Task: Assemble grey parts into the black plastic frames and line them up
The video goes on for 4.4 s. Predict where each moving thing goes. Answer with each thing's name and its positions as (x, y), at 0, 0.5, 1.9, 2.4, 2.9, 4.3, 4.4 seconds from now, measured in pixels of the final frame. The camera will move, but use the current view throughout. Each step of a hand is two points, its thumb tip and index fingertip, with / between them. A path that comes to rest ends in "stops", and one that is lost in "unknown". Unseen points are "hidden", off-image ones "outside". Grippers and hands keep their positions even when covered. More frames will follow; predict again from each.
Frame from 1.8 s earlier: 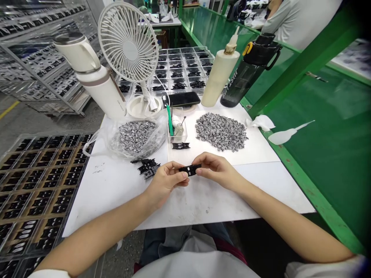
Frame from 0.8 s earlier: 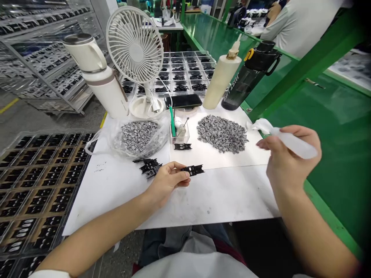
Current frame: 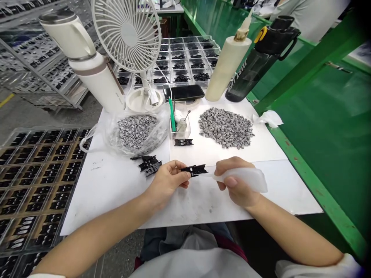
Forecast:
small translucent needle-tip squeeze bottle: (245, 179) (241, 181) (241, 182) (328, 127) (289, 133) (293, 132) (293, 132)
thin metal pick tool: (185, 118) (185, 118) (185, 118) (185, 118) (185, 118) (213, 159) (212, 159)
right hand: (225, 178)/(215, 176) (221, 178)/(213, 179) (219, 176)/(214, 178) (293, 130)/(335, 103) (295, 136)/(290, 125) (225, 151)/(219, 152) (226, 151)/(219, 153)

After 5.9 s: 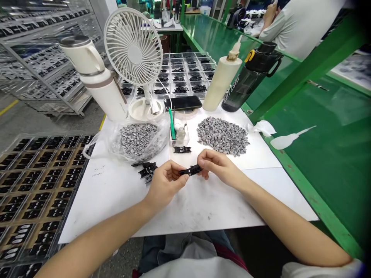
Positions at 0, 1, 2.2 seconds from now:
black plastic frame: (192, 170) (199, 183) (192, 175)
left hand: (189, 175)/(184, 172) (202, 204)/(195, 176) unknown
right hand: (197, 160)/(199, 164) (211, 176)/(210, 168) (193, 166)/(187, 164)

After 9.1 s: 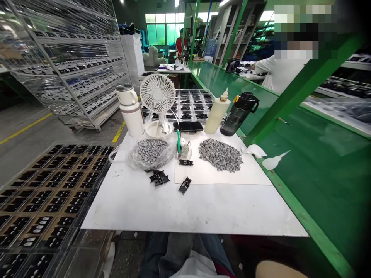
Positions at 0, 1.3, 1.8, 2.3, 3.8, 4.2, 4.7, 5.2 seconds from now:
black plastic frame: (185, 185) (185, 185) (185, 185) (185, 185) (190, 180) stops

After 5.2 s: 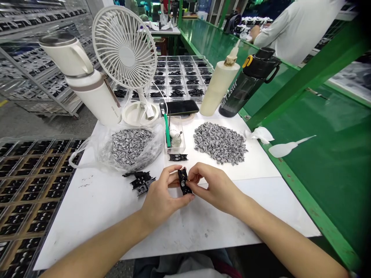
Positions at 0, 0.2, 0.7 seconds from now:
black plastic frame: (184, 182) (184, 183) (193, 198)
left hand: (194, 198)/(182, 168) (194, 198)/(183, 170) (199, 220)/(195, 172)
right hand: (192, 183)/(191, 182) (194, 184)/(192, 186) (210, 193)/(193, 183)

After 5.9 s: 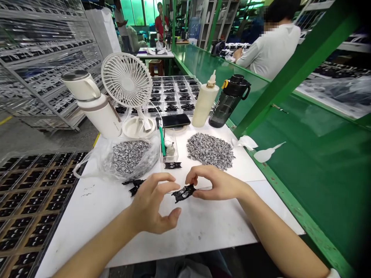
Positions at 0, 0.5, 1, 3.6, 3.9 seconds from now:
left hand: (180, 206)/(179, 186) (176, 208)/(182, 203) (176, 188)/(175, 187) (173, 190)/(171, 193) (174, 188)/(172, 192)
right hand: (196, 194)/(189, 185) (196, 201)/(188, 193) (183, 191)/(179, 187) (212, 202)/(203, 199) (174, 146)/(173, 134)

